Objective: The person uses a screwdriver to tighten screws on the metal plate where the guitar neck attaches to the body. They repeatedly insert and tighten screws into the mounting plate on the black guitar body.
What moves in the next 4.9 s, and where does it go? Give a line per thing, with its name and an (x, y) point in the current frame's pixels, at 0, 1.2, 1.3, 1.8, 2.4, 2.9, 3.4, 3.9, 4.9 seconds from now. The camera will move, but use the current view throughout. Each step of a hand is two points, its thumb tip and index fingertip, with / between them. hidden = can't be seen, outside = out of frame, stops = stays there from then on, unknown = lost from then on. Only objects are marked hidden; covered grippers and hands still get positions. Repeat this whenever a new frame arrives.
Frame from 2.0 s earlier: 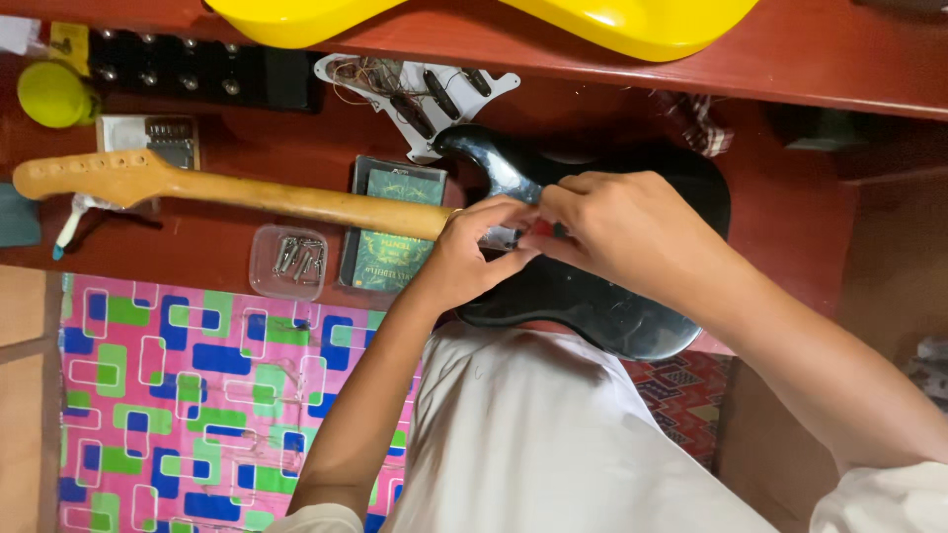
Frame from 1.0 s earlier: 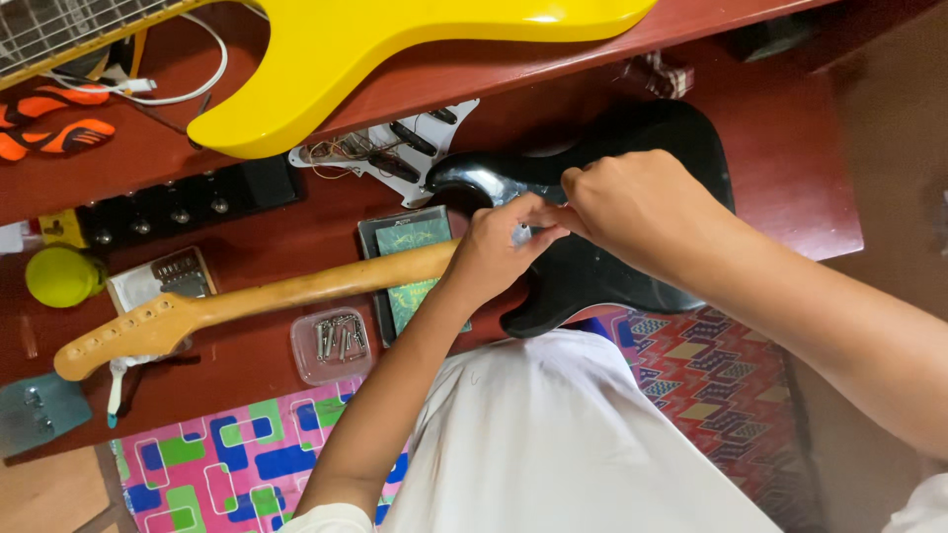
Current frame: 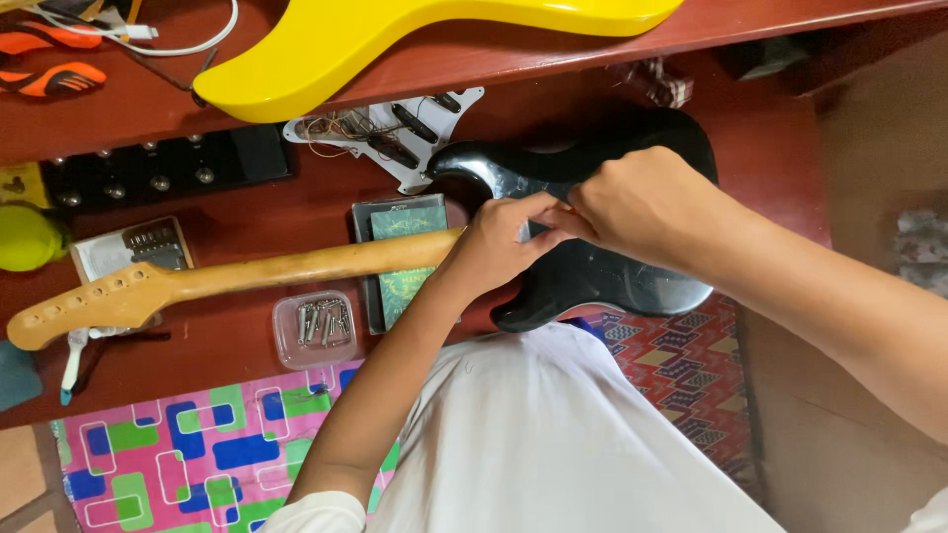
red-handled screwdriver: (560, 212) (559, 213) (561, 220) (572, 221) (562, 220) (554, 219) (558, 228) (557, 219) (491, 203)
left hand: (564, 236)/(571, 219) (567, 228)/(563, 215) (570, 226)/(569, 217) (565, 225)/(573, 223) (556, 229)/(566, 219) (560, 226)/(565, 221) (560, 240)/(564, 229) (566, 238)/(570, 223) (509, 215)/(519, 194)
right hand: (570, 220)/(608, 216) (573, 218)/(600, 202) (577, 216)/(582, 198) (582, 215)/(605, 204) (574, 217)/(586, 207) (573, 216)/(582, 203) (573, 230)/(592, 219) (591, 213)/(601, 213) (659, 90)/(662, 114)

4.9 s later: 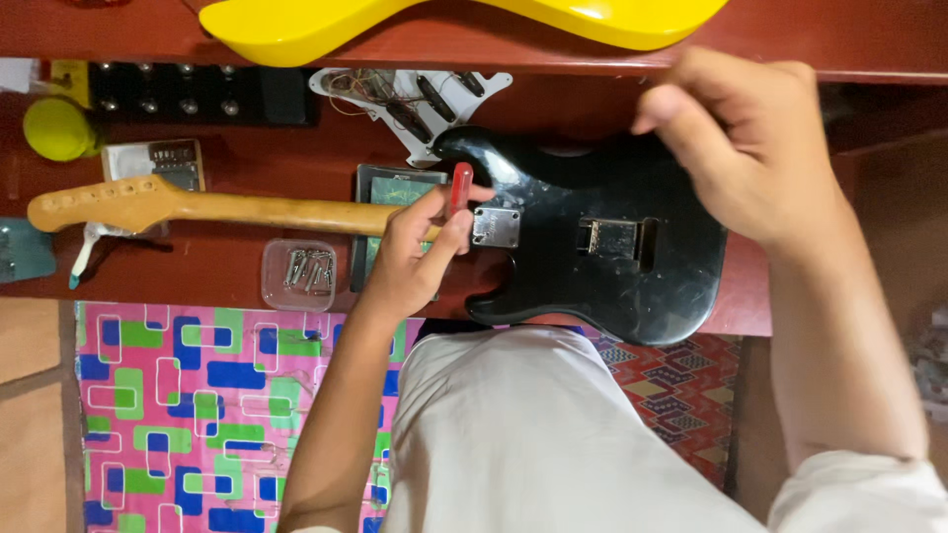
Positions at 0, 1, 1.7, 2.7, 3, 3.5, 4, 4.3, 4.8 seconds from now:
red-handled screwdriver: (458, 201) (247, 287) (258, 288) (350, 271) (421, 271) (443, 244) (460, 223) stops
long silver screw: hidden hidden (296, 264) (487, 210) stops
left hand: (468, 217)/(490, 198) (260, 299)/(254, 296) (270, 298)/(271, 292) (362, 277)/(360, 275) (429, 280)/(427, 279) (450, 253)/(453, 239) (477, 234)/(463, 214) stops
right hand: (622, 125)/(634, 150) (302, 278)/(307, 277) (298, 265)/(299, 266) (495, 212)/(500, 198) (484, 216)/(481, 210) (488, 215)/(486, 196) (485, 215)/(482, 206) stops

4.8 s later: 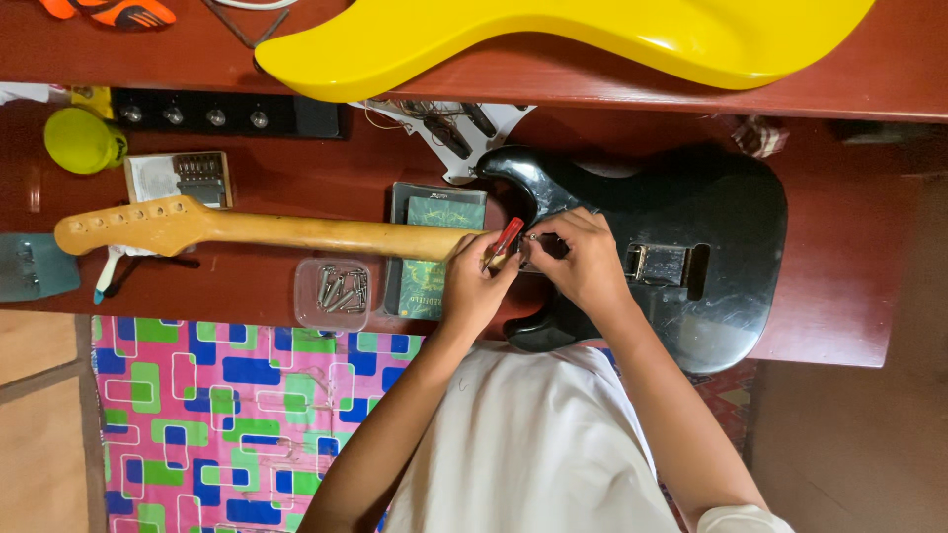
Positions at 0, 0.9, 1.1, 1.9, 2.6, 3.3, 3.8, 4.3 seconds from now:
red-handled screwdriver: (504, 244) (540, 242) (579, 287) (630, 235) (619, 231) (619, 234) (598, 239) (573, 238)
left hand: (518, 256)/(506, 233) (523, 263)/(535, 239) (564, 297)/(576, 279) (537, 259)/(532, 225) (537, 258)/(531, 228) (527, 244)/(532, 233) stops
right hand: (532, 241)/(531, 238) (575, 254)/(566, 212) (585, 282)/(569, 253) (654, 216)/(631, 226) (640, 209)/(621, 222) (633, 212)/(616, 224) (603, 223)/(603, 230) (587, 239)/(571, 206)

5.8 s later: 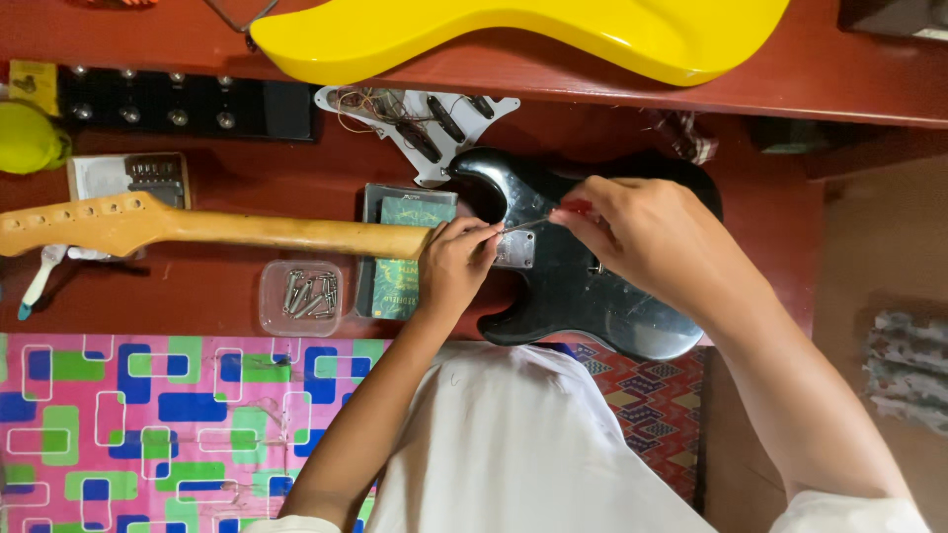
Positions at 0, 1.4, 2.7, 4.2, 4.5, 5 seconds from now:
red-handled screwdriver: (557, 216) (515, 212) (513, 223) (518, 205) (509, 214) (516, 213)
right hand: (573, 222)/(573, 210) (548, 220)/(552, 210) (541, 205)/(528, 184) (533, 196)/(547, 205) (524, 184)/(527, 181) (520, 199)/(548, 201)

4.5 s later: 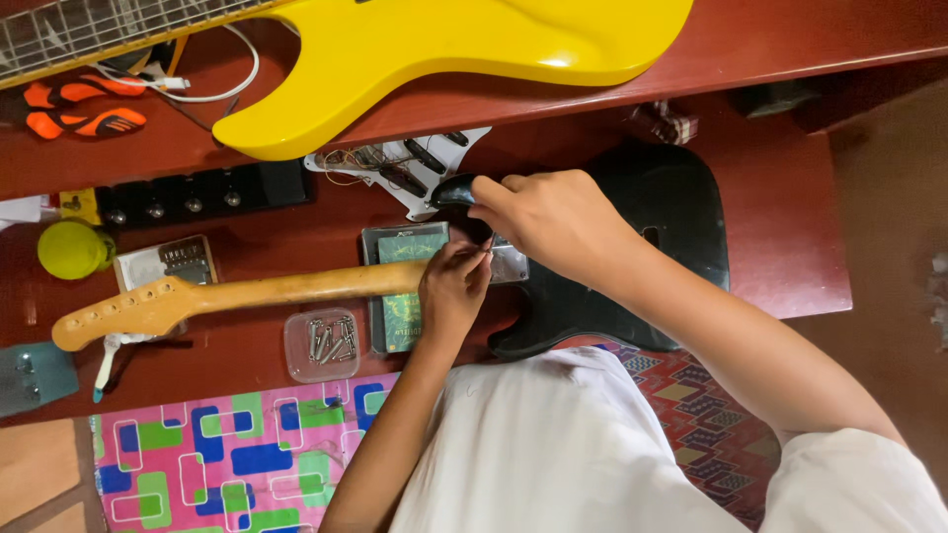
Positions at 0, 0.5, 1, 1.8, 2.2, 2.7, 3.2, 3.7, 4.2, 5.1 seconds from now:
red-handled screwdriver: (490, 237) (498, 234) (496, 240) (506, 221) (501, 227) (503, 217) (517, 214) (518, 221) (509, 233) (501, 232)
left hand: (486, 256)/(491, 247) (484, 260)/(491, 250) (484, 260)/(487, 253) (469, 264)/(467, 222) (521, 224)/(520, 196) (517, 221)/(516, 189) (520, 220)/(526, 193) (515, 219)/(523, 197) (516, 244)/(516, 218) (516, 238)/(516, 204)
right hand: (488, 210)/(492, 206) (487, 224)/(516, 221) (499, 228)/(520, 227) (497, 223)/(493, 220) (507, 223)/(521, 234) (511, 233)/(519, 225) (516, 221)/(526, 213) (507, 229)/(517, 222) (495, 241)/(518, 238) (493, 237)/(521, 239)

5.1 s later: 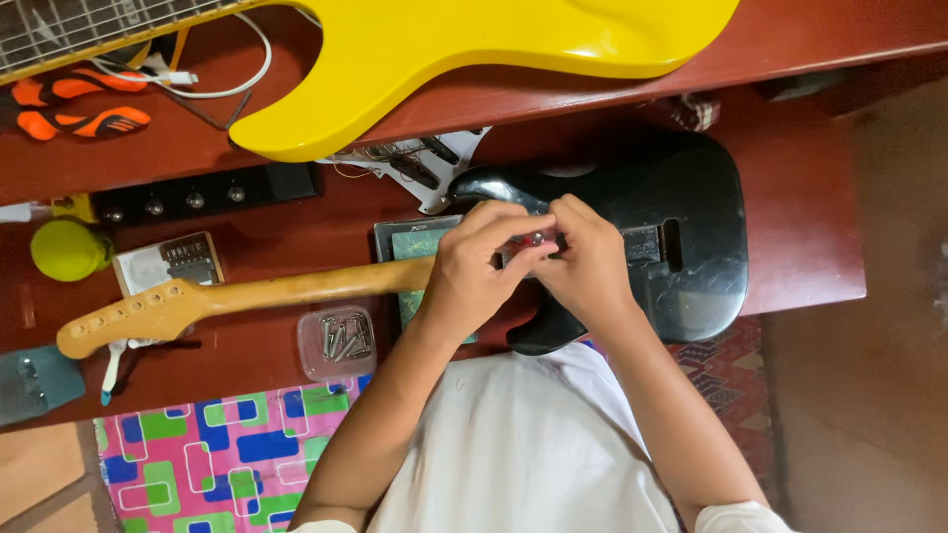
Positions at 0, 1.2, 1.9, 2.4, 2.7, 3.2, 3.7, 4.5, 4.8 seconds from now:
red-handled screwdriver: (532, 240) (542, 225) (533, 241) (522, 245) hidden hidden hidden hidden (407, 250)
left hand: (552, 249)/(553, 215) (543, 237)/(534, 224) (536, 257)/(541, 229) (529, 254)/(537, 236) (534, 258)/(531, 246) (516, 245)/(506, 243) (516, 250)/(522, 256) (523, 242)/(536, 237) (409, 274)/(418, 230)
right hand: (520, 243)/(550, 245) (547, 237)/(548, 197) (532, 254)/(551, 239) (523, 244)/(537, 229) (525, 251)/(548, 230) (513, 239)/(522, 230) (543, 230)/(562, 231) (519, 235)/(553, 218) (477, 276)/(507, 273)

